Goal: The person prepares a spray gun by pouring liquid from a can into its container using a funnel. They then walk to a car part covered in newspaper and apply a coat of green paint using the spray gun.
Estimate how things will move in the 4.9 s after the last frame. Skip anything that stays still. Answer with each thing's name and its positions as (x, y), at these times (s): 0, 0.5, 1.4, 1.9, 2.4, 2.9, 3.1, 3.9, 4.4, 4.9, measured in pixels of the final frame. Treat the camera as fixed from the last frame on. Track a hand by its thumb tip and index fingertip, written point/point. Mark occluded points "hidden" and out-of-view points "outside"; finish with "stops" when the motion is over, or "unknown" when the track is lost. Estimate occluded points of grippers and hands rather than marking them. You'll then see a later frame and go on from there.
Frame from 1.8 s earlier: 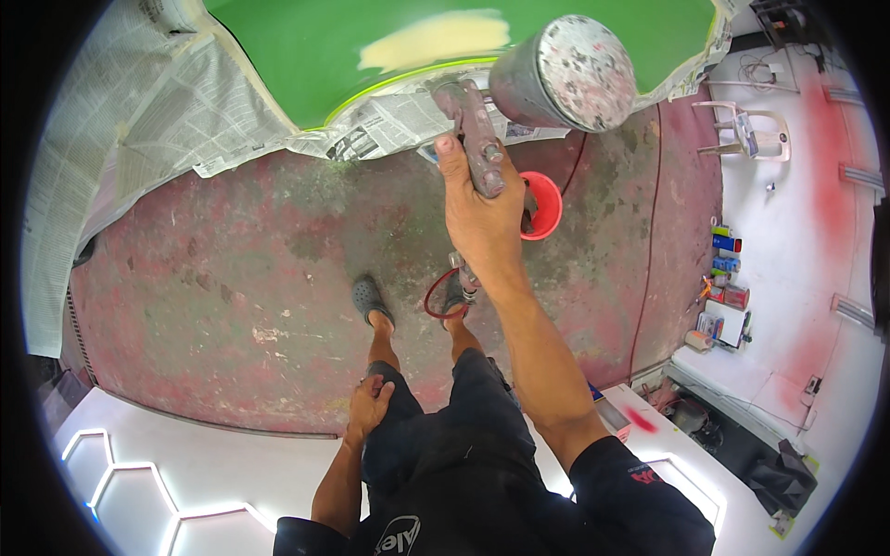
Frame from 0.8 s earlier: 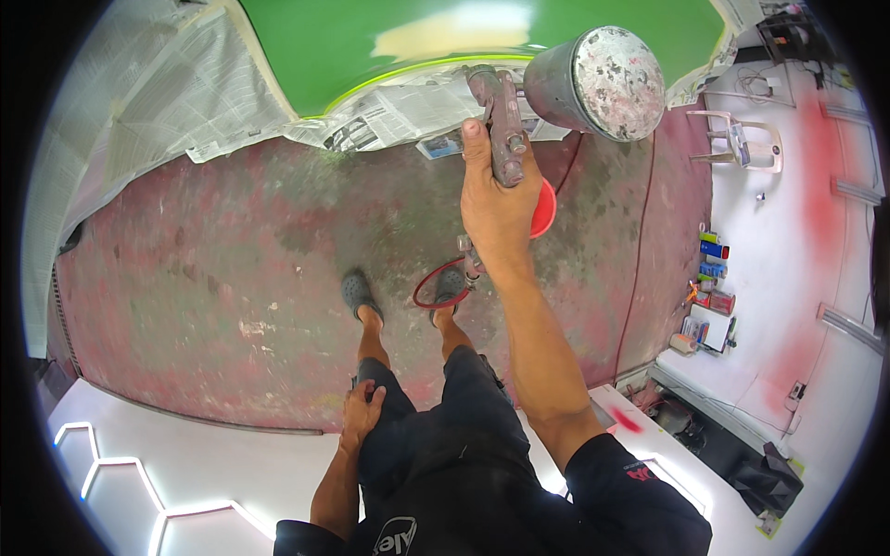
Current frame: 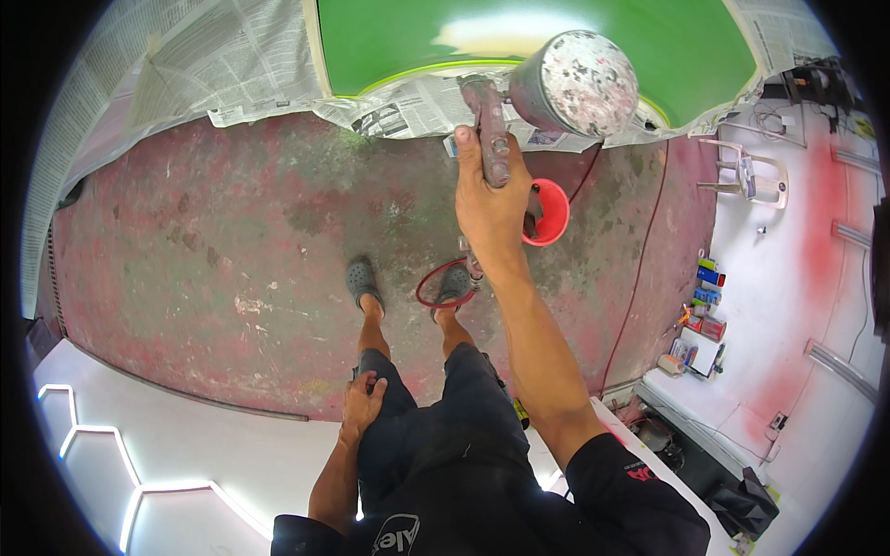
metal spray gun with paint cup: (509, 108) (494, 107) (516, 129) (535, 131) (599, 149) (588, 152) (550, 143) (613, 155) (641, 154) (525, 136)
right hand: (462, 134)/(469, 137) (448, 133)/(456, 139) (470, 144)/(473, 145) (493, 146)/(496, 146) (563, 148)/(558, 152) (550, 150)/(550, 150) (514, 149)/(515, 148) (576, 161)/(572, 158) (606, 157)/(599, 158) (487, 158)/(498, 150)

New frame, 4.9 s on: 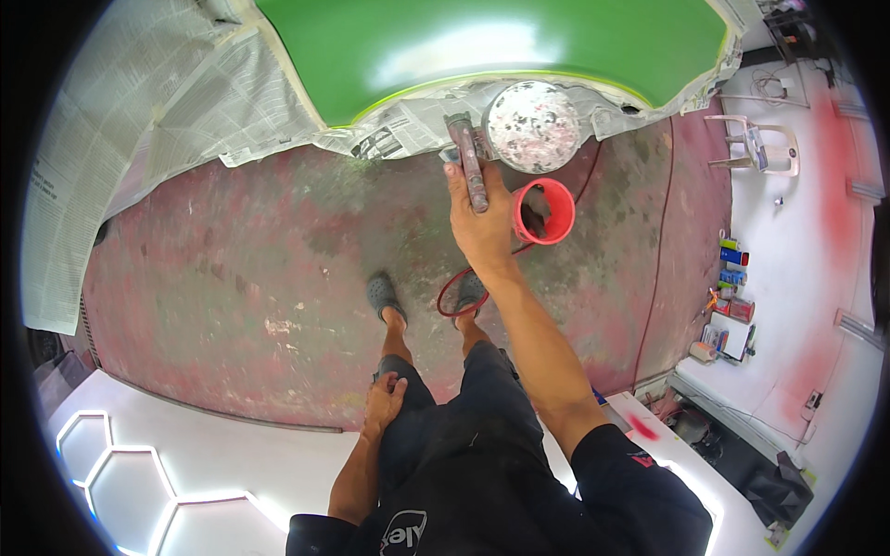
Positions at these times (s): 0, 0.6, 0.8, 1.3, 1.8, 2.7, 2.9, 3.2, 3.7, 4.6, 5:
metal spray gun with paint cup: (484, 145) (467, 140) (447, 133) (565, 112) (605, 122) (542, 131) (586, 130) (585, 139) (483, 142) (483, 123) (569, 115)
right hand: (450, 170)/(463, 161) (426, 167)/(436, 166) (414, 165)/(425, 169) (520, 126)/(516, 143) (561, 127)/(552, 139) (499, 149)/(501, 153) (544, 144)/(543, 148) (544, 147)/(545, 151) (445, 166)/(457, 167) (440, 150)/(449, 158) (528, 128)/(525, 142)

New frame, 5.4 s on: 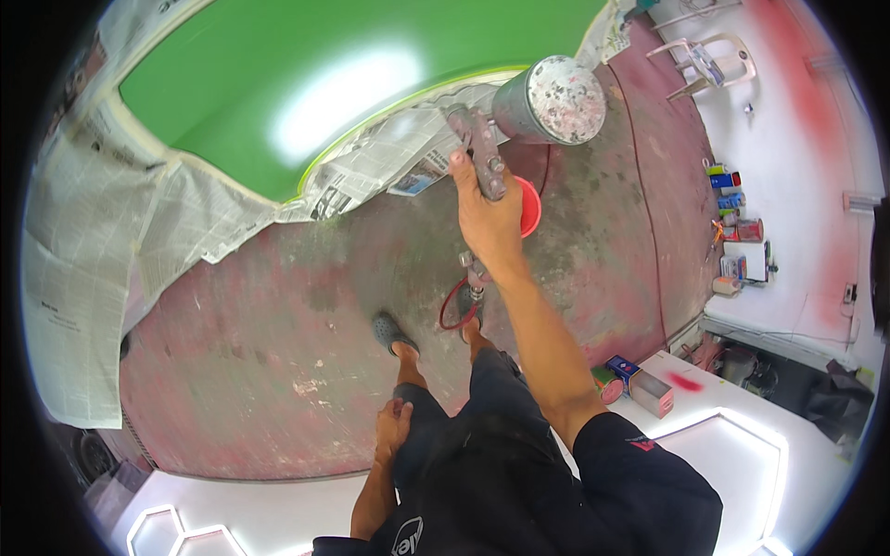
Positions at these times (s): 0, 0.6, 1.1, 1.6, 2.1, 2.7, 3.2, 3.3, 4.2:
metal spray gun with paint cup: (499, 131) (550, 96) (494, 93) (565, 82) (511, 106) (560, 101) (516, 147) (520, 156) (512, 170)
left hand: (409, 405)/(399, 401) (405, 412)/(394, 409) (411, 405)/(399, 402) (412, 404)/(402, 401) (414, 406)/(402, 403) (416, 399)/(405, 395) (453, 284)/(455, 273) (470, 259)/(478, 248) (457, 273)/(476, 269)
right hand: (456, 152)/(458, 160) (512, 105)/(505, 122) (463, 116)/(458, 125) (527, 91)/(521, 108) (479, 125)/(479, 136) (522, 114)/(520, 129) (482, 166)/(470, 169) (485, 168)/(471, 172) (463, 199)/(452, 212)

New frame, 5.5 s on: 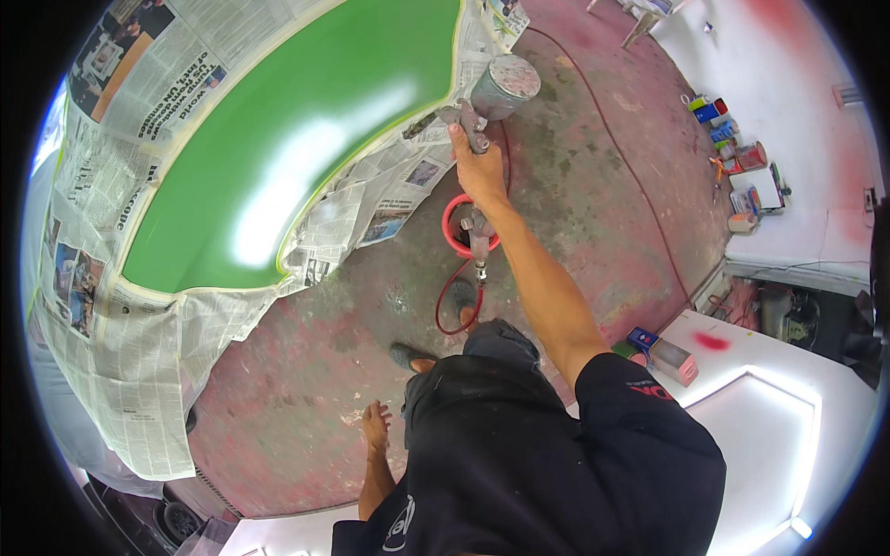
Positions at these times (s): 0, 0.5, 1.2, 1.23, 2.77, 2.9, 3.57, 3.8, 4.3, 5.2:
metal spray gun with paint cup: (477, 117) (475, 109) (418, 143) (419, 141) (462, 76) (466, 67) (420, 85) (415, 95) (488, 38) (340, 105)
left hand: (373, 399)/(381, 402) (382, 392)/(387, 393) (385, 396)/(392, 399) (385, 395)/(392, 398) (395, 389)/(401, 388) (402, 391)/(408, 391) (402, 399)/(408, 400) (397, 397)/(404, 398) (393, 399)/(401, 403) (376, 417)/(384, 413)
right hand: (451, 126)/(453, 155) (451, 120)/(453, 144) (399, 160)/(401, 160) (398, 162)/(399, 161) (443, 100)/(444, 111) (450, 86)/(452, 98) (403, 113)/(411, 136) (399, 115)/(416, 145) (460, 51)/(465, 74) (316, 134)/(337, 152)

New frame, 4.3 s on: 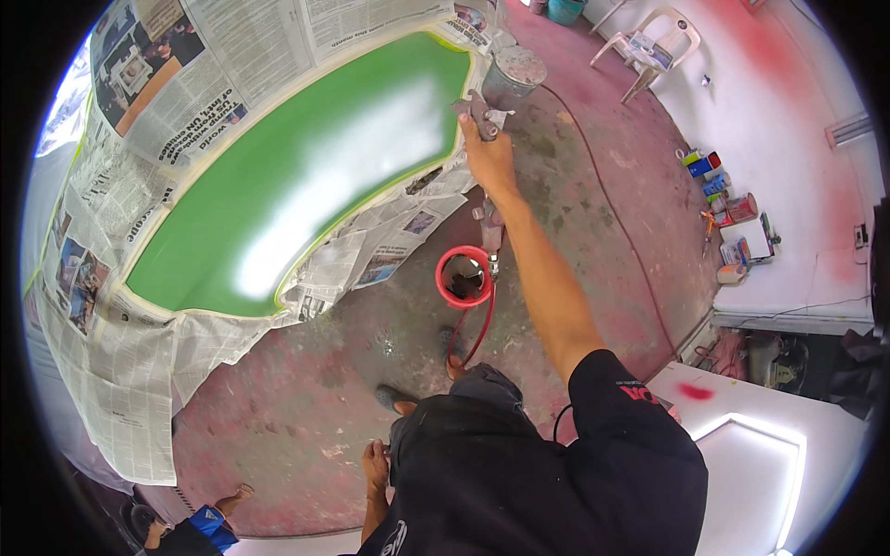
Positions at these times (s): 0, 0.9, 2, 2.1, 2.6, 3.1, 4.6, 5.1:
metal spray gun with paint cup: (488, 106) (348, 166) (193, 298) (200, 287) (286, 191) (415, 99) (237, 178) (203, 235)
cigarette: hidden (249, 555) (299, 533) (298, 533) (297, 496) (317, 466) (344, 486) (341, 490)
left hand: (376, 439)/(383, 443) (358, 454)/(365, 451) (288, 539)/(281, 521) (285, 536)/(278, 519) (290, 497)/(290, 484) (310, 467)/(313, 459) (331, 482)/(336, 474) (332, 487)/(335, 479)
right hand: (461, 117)/(464, 139) (324, 192)/(341, 208) (187, 324)/(214, 326) (192, 312)/(220, 316) (268, 216)/(293, 234) (387, 117)/(400, 144) (220, 207)/(253, 215) (191, 268)/(225, 262)

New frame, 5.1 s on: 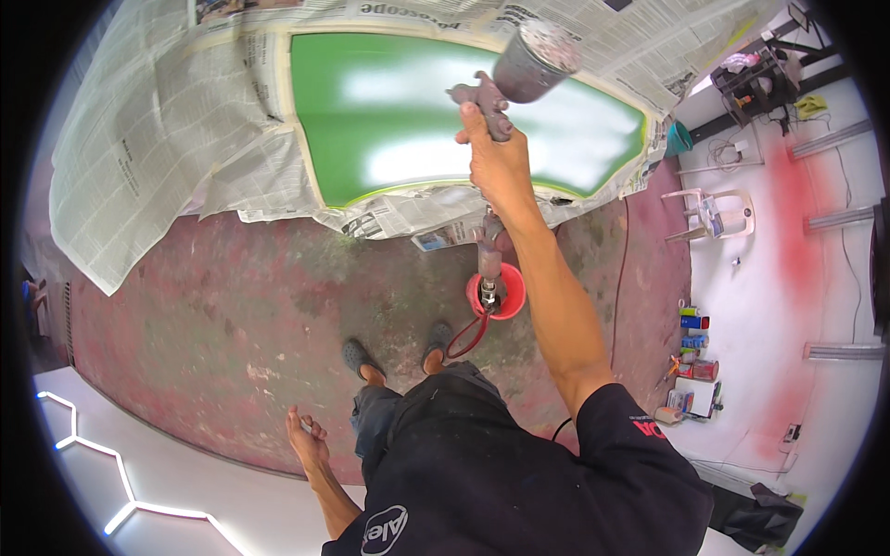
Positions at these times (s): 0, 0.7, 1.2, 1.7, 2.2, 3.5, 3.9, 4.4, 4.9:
metal spray gun with paint cup: (498, 96) (399, 76) (370, 115) (481, 166) (381, 161) (485, 193) (387, 184) (372, 204) (383, 206)
cigarette: (305, 423) (295, 437) (291, 437) (293, 433) (294, 440) (297, 435) (296, 451) (295, 448) (303, 444)
left hand: (289, 414)/(294, 406) (280, 428)/(286, 422) (276, 425)/(283, 420) (280, 420)/(288, 416) (279, 429)/(288, 426) (285, 422)/(294, 420) (281, 439)/(291, 438) (282, 438)/(291, 437) (289, 433)/(298, 431)
right hand: (466, 103)/(464, 129) (361, 90)/(374, 118) (337, 135)/(347, 149) (447, 168)/(446, 183) (353, 181)/(359, 196) (454, 200)/(456, 212) (360, 201)/(369, 211) (352, 226)/(367, 214) (364, 228)/(368, 214)

